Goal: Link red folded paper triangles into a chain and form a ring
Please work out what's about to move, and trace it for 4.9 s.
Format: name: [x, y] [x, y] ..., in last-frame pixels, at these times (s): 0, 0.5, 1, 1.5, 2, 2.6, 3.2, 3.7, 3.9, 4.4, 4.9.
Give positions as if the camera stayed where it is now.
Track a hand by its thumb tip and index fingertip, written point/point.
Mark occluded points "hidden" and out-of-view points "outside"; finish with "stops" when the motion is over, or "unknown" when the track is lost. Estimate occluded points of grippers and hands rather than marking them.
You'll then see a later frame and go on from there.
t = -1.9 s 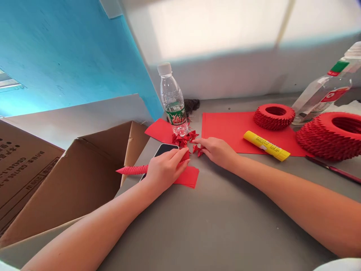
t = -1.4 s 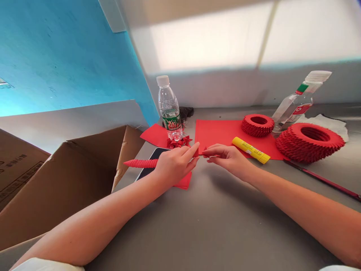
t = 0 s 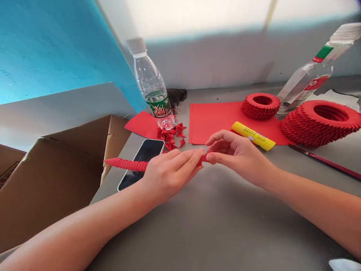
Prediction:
chain of red paper triangles: [142, 166] [143, 169] [145, 170] [124, 175] [133, 174] [136, 171] [138, 169] stops
pile of red paper triangles: [171, 135] [171, 135] [171, 135] [168, 136] [181, 148] [200, 156] [200, 157] [207, 160] [204, 164] stops
left hand: [197, 167]/[205, 154] [197, 168]/[203, 154] [199, 169]/[204, 158] [187, 164]/[190, 149] [191, 168]/[195, 153] [190, 162]/[192, 145] [190, 161]/[194, 148] stops
right hand: [208, 157]/[208, 147] [208, 160]/[207, 165] [208, 164]/[206, 170] [167, 136]/[164, 129] [179, 153]/[180, 151] [204, 157]/[195, 151] [203, 162]/[199, 158] [218, 155]/[212, 150] [221, 157]/[221, 158] [217, 157]/[215, 159] [217, 156]/[207, 152]

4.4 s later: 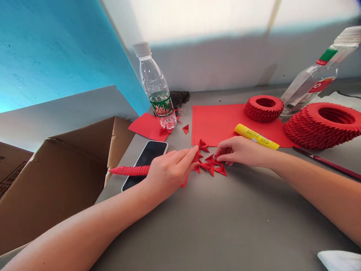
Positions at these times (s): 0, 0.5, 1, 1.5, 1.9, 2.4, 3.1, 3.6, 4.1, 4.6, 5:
red folded paper triangle: [212, 159] [215, 157] [219, 154] [218, 155] [214, 152] [210, 159] [205, 159] [205, 158] [204, 156] [202, 162] hidden
left hand: [196, 162]/[198, 149] [196, 163]/[199, 149] [196, 163]/[199, 149] [195, 163]/[198, 149] [194, 162]/[197, 149] [195, 164]/[200, 152] [198, 167]/[203, 156] [199, 169]/[205, 156] [196, 165]/[201, 153] [199, 171]/[204, 157] [195, 166]/[200, 154]
right hand: [220, 159]/[218, 161] [220, 157]/[210, 154] [216, 149]/[218, 149] [222, 154]/[212, 153] [217, 153]/[207, 147] [214, 161]/[205, 155] [213, 160]/[211, 158] [213, 160]/[211, 159] [212, 155]/[207, 155] [206, 160]/[204, 166] [208, 153]/[207, 160]

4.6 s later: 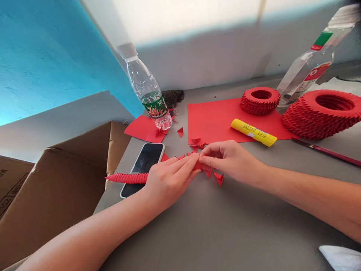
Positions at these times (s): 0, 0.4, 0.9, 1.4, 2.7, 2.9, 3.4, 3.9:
red folded paper triangle: hidden hidden [209, 160] [213, 160] [199, 159] stops
left hand: [196, 171]/[199, 157] [191, 167]/[195, 154] [190, 164]/[194, 150] [189, 164]/[195, 152] [192, 168]/[200, 155] stops
right hand: [202, 160]/[201, 166] [203, 153]/[203, 159] [213, 158]/[211, 161] [220, 160]/[212, 163] [206, 160]/[202, 158] [206, 160]/[202, 158] [211, 163]/[203, 162] [209, 160]/[203, 160]

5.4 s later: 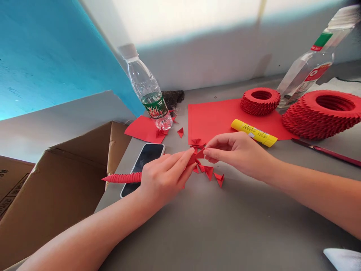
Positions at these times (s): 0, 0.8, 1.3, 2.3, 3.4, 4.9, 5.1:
red folded paper triangle: [209, 172] [209, 172] [206, 170] [197, 153] [196, 158] [199, 159] [199, 161]
left hand: [189, 164]/[195, 152] [189, 166]/[197, 151] [187, 161]/[193, 145] [188, 163]/[193, 147] [188, 164]/[195, 153] [190, 169]/[199, 159] [193, 172]/[200, 161]
right hand: [208, 151]/[207, 157] [202, 158]/[201, 166] [207, 169]/[208, 171] [210, 158]/[198, 155] [208, 162]/[197, 162] [206, 163]/[204, 162] [205, 165]/[205, 164]

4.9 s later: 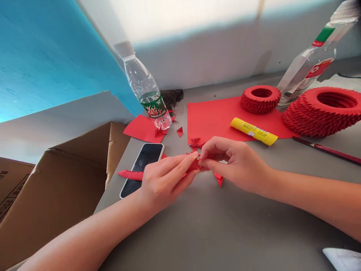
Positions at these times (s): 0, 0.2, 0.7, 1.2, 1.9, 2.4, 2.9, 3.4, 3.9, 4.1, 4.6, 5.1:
red folded paper triangle: hidden hidden hidden hidden [205, 176] [207, 170] [202, 161] [198, 160] [198, 160] [199, 160] [200, 160] [200, 155]
left hand: [191, 170]/[199, 159] [193, 172]/[200, 161] [192, 167]/[200, 154] [189, 166]/[196, 153] [187, 163]/[192, 148] [189, 164]/[193, 152] [189, 166]/[193, 153] [189, 167]/[195, 154] [189, 167]/[195, 154] [190, 169]/[197, 155] [191, 169]/[197, 155] [188, 164]/[193, 151]
right hand: [206, 163]/[204, 163] [205, 165]/[205, 164] [204, 158]/[202, 164] [200, 160]/[204, 168] [213, 175]/[207, 178] [216, 168]/[212, 172] [209, 163]/[204, 159] [206, 159]/[200, 162] [206, 162]/[200, 163] [208, 162]/[203, 162] [208, 161]/[208, 160] [206, 156]/[205, 158]

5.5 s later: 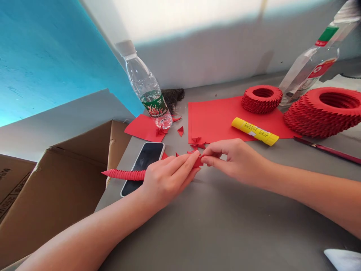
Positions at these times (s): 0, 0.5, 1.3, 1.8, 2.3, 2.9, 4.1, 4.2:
red folded paper triangle: hidden hidden [200, 150] [198, 157] [197, 157] [200, 154] hidden hidden
left hand: [194, 169]/[200, 155] [190, 165]/[196, 152] [188, 162]/[193, 147] [188, 165]/[192, 152] [189, 165]/[194, 152] [190, 164]/[195, 150] stops
right hand: [205, 159]/[204, 164] [204, 155]/[206, 161] [209, 146]/[203, 140] [204, 160]/[204, 154] [204, 157]/[201, 157] [205, 152]/[204, 157] [204, 153]/[200, 156] [206, 152]/[201, 155]

